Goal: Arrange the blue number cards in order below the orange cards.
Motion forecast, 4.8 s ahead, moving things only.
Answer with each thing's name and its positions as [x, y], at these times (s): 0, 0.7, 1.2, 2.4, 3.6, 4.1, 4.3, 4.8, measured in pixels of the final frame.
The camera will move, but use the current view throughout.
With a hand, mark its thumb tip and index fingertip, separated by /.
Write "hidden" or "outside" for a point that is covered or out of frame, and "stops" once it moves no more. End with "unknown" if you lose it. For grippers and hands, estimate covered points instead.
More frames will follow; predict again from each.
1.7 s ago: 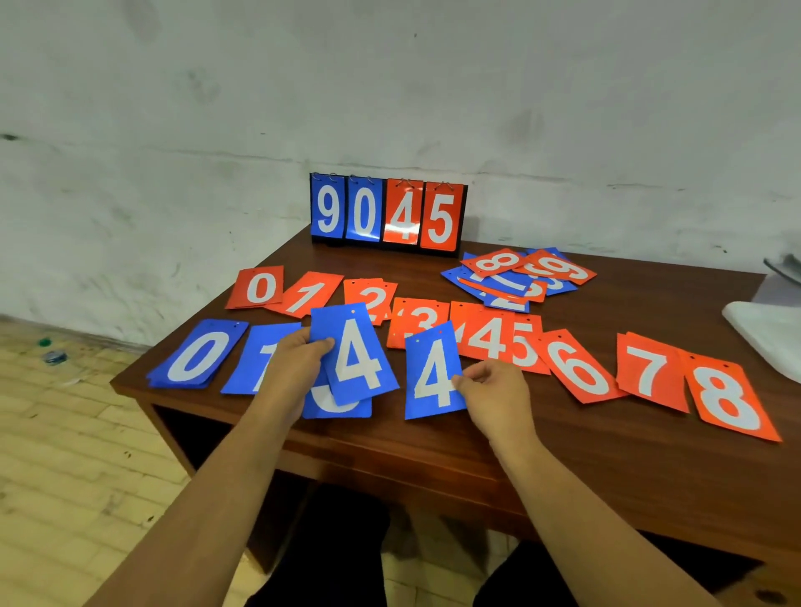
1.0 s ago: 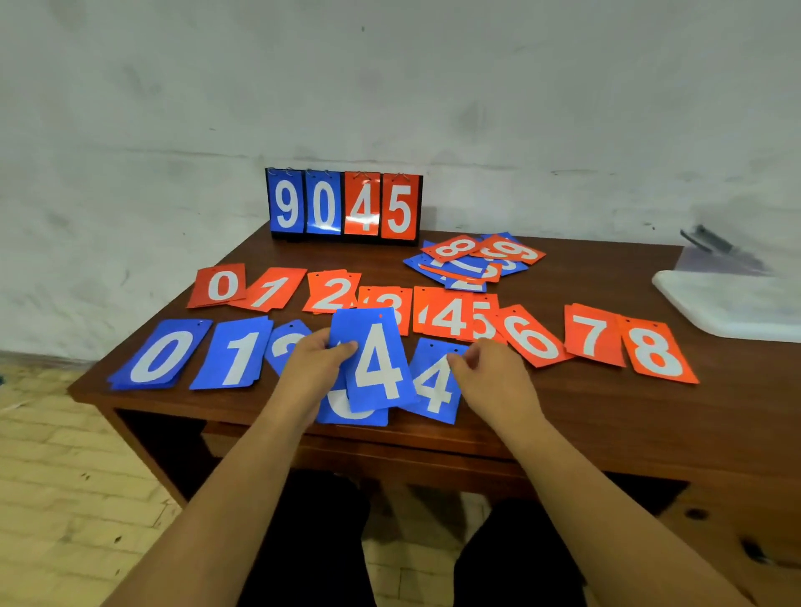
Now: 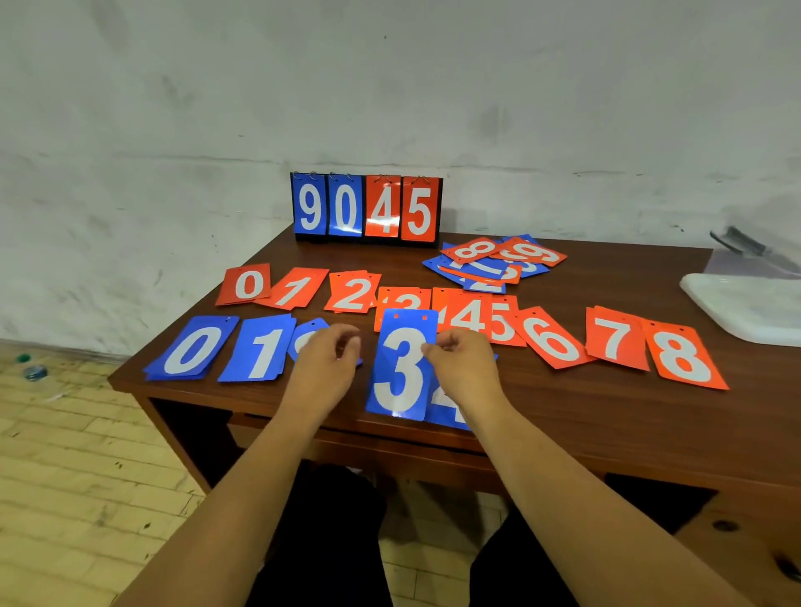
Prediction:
blue 4 card: [424, 383] [420, 386] [445, 385] hidden hidden hidden hidden hidden
blue 4 card: [448, 407] [436, 395] [479, 401] [468, 397] stops
blue 3 card: [403, 364] [384, 369] [393, 371] [381, 374] stops
blue 2 card: [308, 340] [319, 350] stops
blue 7 card: [486, 268] [486, 268] [486, 268] [486, 268] [415, 261] [426, 264] [429, 273] [442, 309]
orange 6 card: hidden hidden hidden [479, 274] [464, 269] [456, 255] [456, 288] [482, 333]
left hand: [358, 337]/[358, 329] [370, 373]/[373, 352] [411, 384]/[420, 362] [450, 274]/[448, 269] [411, 252]/[407, 253] [415, 254]/[420, 256] [422, 261]/[432, 273] [455, 332]/[436, 309]
right hand: [424, 341]/[428, 348] [425, 356]/[439, 343] [459, 401]/[464, 368] [500, 286]/[510, 271] [474, 276]/[479, 272] [480, 255]/[478, 249] [488, 304]/[477, 289] [493, 324]/[497, 322]

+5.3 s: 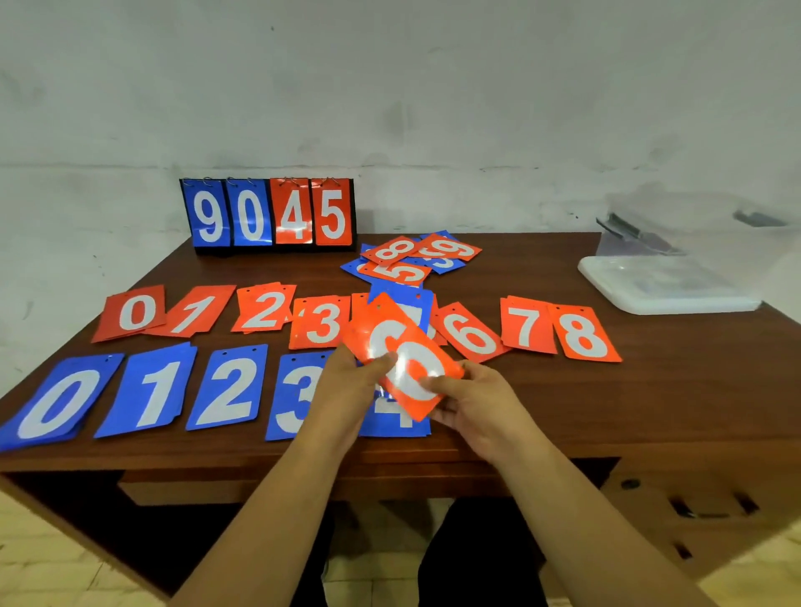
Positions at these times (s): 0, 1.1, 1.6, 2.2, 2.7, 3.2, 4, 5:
blue 7 card: [403, 309] [387, 338] [435, 361] [500, 397] stops
orange 6 card: [403, 357] [462, 332] stops
orange 5 card: [396, 272] [396, 272] [396, 272] [396, 272] [396, 272] [391, 269] [332, 272] [356, 315]
orange 8 card: [392, 249] [392, 249] [392, 249] [392, 249] [392, 249] [392, 249] [387, 252] [412, 307]
left hand: [398, 348]/[383, 332] [384, 338]/[377, 337] [416, 363]/[403, 343] [421, 399]/[419, 369] [378, 284]/[376, 284] [382, 272]/[374, 273] [315, 250]/[317, 255] [341, 287]/[349, 290]
right hand: [417, 376]/[425, 367] [478, 319]/[492, 307] [453, 335]/[460, 327] [519, 366]/[532, 355] [444, 287]/[453, 281] [401, 274]/[409, 272] [378, 270]/[393, 254] [428, 269]/[427, 250]

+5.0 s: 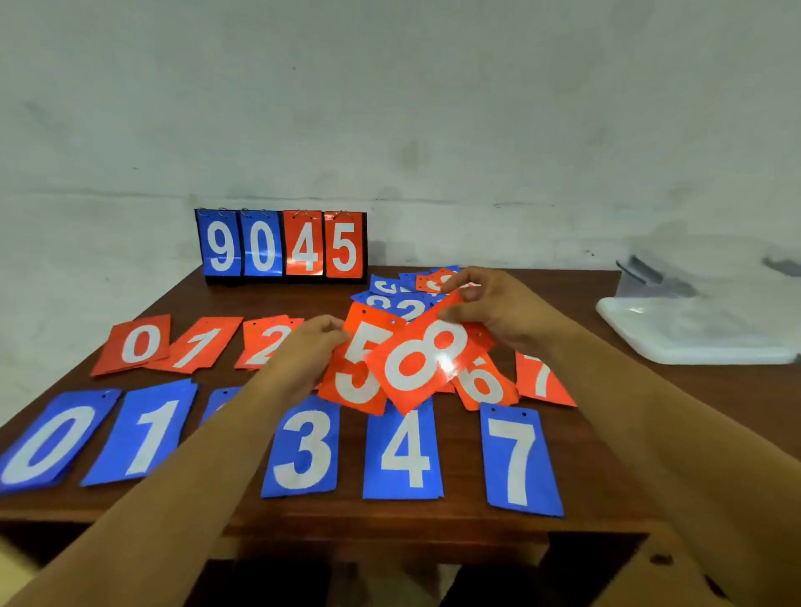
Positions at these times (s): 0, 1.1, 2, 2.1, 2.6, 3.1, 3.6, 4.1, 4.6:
orange 5 card: [363, 359] [488, 373] [527, 347] [547, 329] [477, 351] [484, 340] [467, 351] [471, 343] [443, 360]
orange 8 card: [423, 354] [618, 370] [614, 388] stops
left hand: [349, 329]/[357, 333] [476, 355]/[461, 342] [493, 342]/[481, 331] [469, 334]/[462, 325] [449, 380]/[439, 358] [424, 367]/[421, 354] [398, 370]/[406, 352] [424, 374]/[440, 368] [424, 377]/[431, 358]
right hand: [441, 315]/[441, 294] [654, 363]/[648, 376] [544, 331]/[539, 337] [565, 316]/[564, 322] [493, 339]/[491, 345] [500, 326]/[496, 329] [484, 332]/[480, 334] [491, 328]/[488, 333] [451, 350]/[468, 342]

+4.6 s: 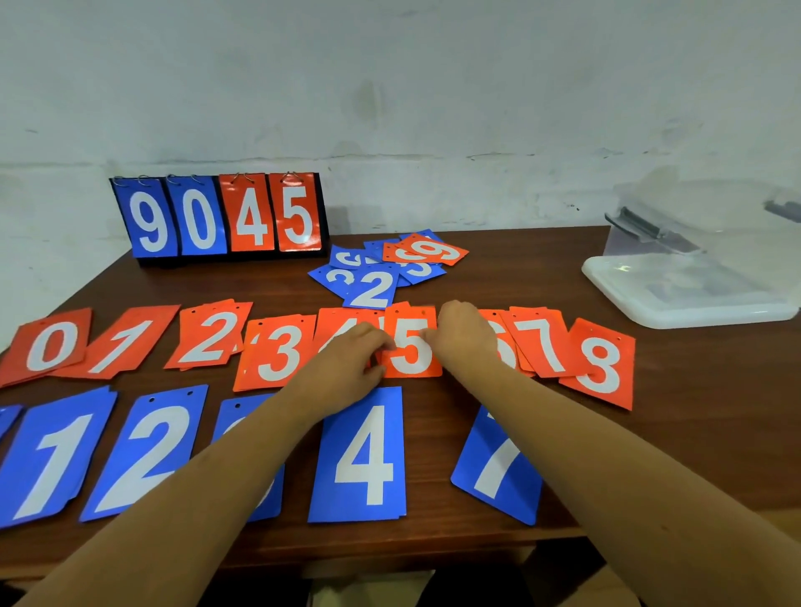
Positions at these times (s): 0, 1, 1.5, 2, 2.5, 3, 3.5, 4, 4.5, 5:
blue 2 card: [373, 287] [373, 261] [286, 262] [267, 270] [245, 287] [142, 409] [165, 451] [124, 438] [177, 445] [175, 449]
blue 3 card: [335, 277] [336, 278] [336, 278] [325, 238] [274, 327] [242, 409] [287, 396] [254, 432] [255, 448] [253, 452]
left hand: [388, 364]/[396, 341] [357, 272]/[344, 271] [275, 270]/[263, 268] [261, 279]/[257, 268] [270, 337]/[273, 315] [124, 413]/[137, 401] [137, 444]/[103, 427] [191, 427]/[197, 398] [176, 456]/[184, 419] [184, 414]/[192, 390]
right hand: [421, 329]/[440, 318] [392, 264]/[398, 269] [338, 295]/[354, 283] [345, 242]/[352, 243] [290, 370]/[296, 349] [250, 407]/[265, 396] [291, 394]/[306, 390] [263, 415]/[279, 421] [266, 432]/[288, 390] [253, 392]/[263, 374]

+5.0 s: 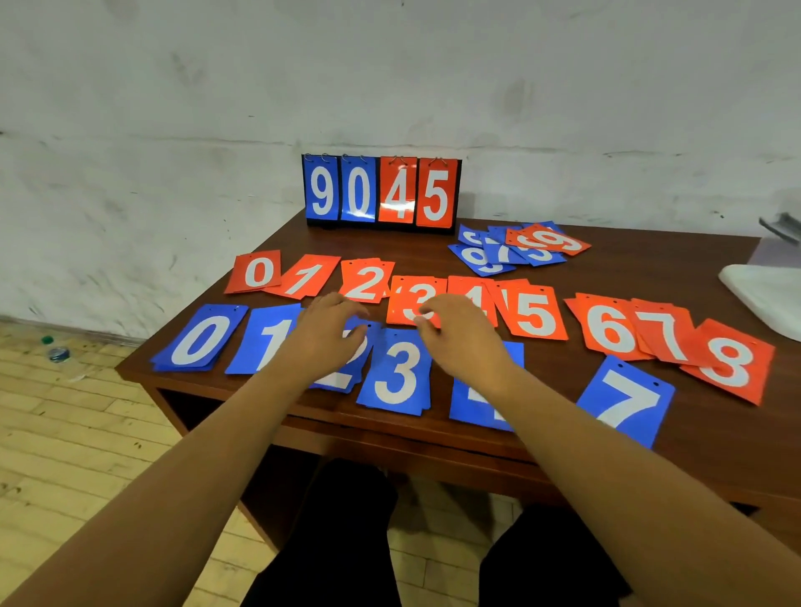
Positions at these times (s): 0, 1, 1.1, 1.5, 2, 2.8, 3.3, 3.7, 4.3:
blue 9 card: [478, 259] [451, 261] [455, 256] [450, 256] [448, 226] [449, 237] [491, 329] [520, 349] [775, 422]
blue 7 card: [503, 254] [498, 251] [497, 248] [509, 233] [502, 232] [474, 298] [607, 380] [608, 404] [624, 401]
left hand: [363, 325]/[367, 311] [443, 257]/[437, 240] [452, 256]/[429, 244] [445, 254]/[427, 244] [445, 225]/[442, 220] [453, 275]/[452, 267] [490, 318]/[485, 313] [518, 338]/[511, 330] [657, 457]/[654, 407]
right hand: [417, 317]/[420, 308] [499, 263]/[504, 250] [500, 256]/[503, 257] [525, 232]/[525, 229] [532, 226]/[531, 226] [479, 330]/[496, 320] [622, 364]/[638, 355] [603, 354]/[613, 353] outside

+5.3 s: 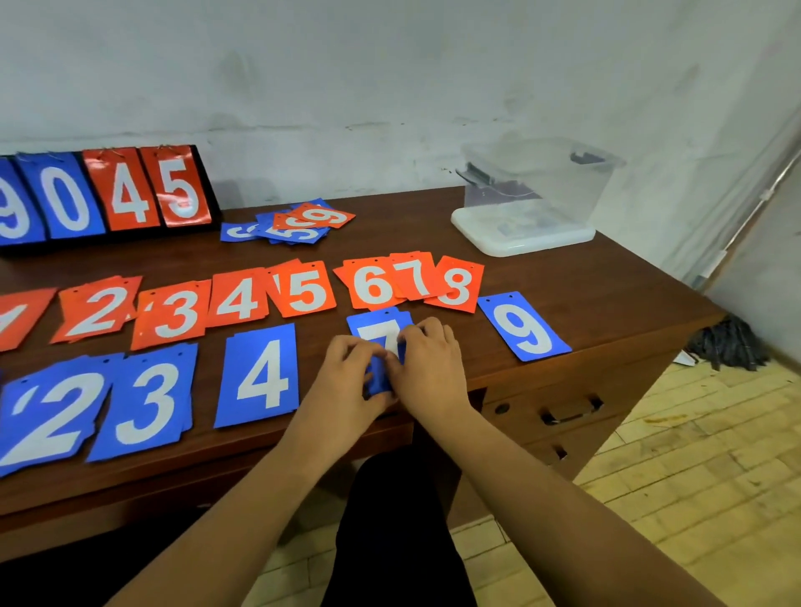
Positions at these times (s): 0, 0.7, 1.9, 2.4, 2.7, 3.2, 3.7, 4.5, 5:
blue 5 card: [294, 233] [291, 229] [232, 227] [231, 230] [292, 243] [361, 276] [391, 280] [360, 279] [304, 348]
orange 9 card: [324, 217] [324, 217] [321, 238] [315, 194] [324, 230] [479, 251] [519, 269] stops
left hand: [394, 391]/[392, 350] [260, 241]/[261, 229] [222, 214]/[219, 216] [223, 217]/[223, 220] [293, 230]/[299, 224] [367, 267]/[356, 259] [396, 268]/[381, 266] [330, 291]/[329, 284] [264, 398]/[268, 360]
right hand: [387, 344]/[400, 335] [320, 234]/[330, 219] [323, 242]/[342, 230] [323, 197]/[329, 195] [338, 226]/[339, 233] [494, 251]/[496, 256] [538, 266]/[552, 268] [376, 258]/[377, 269] [318, 322]/[328, 326]

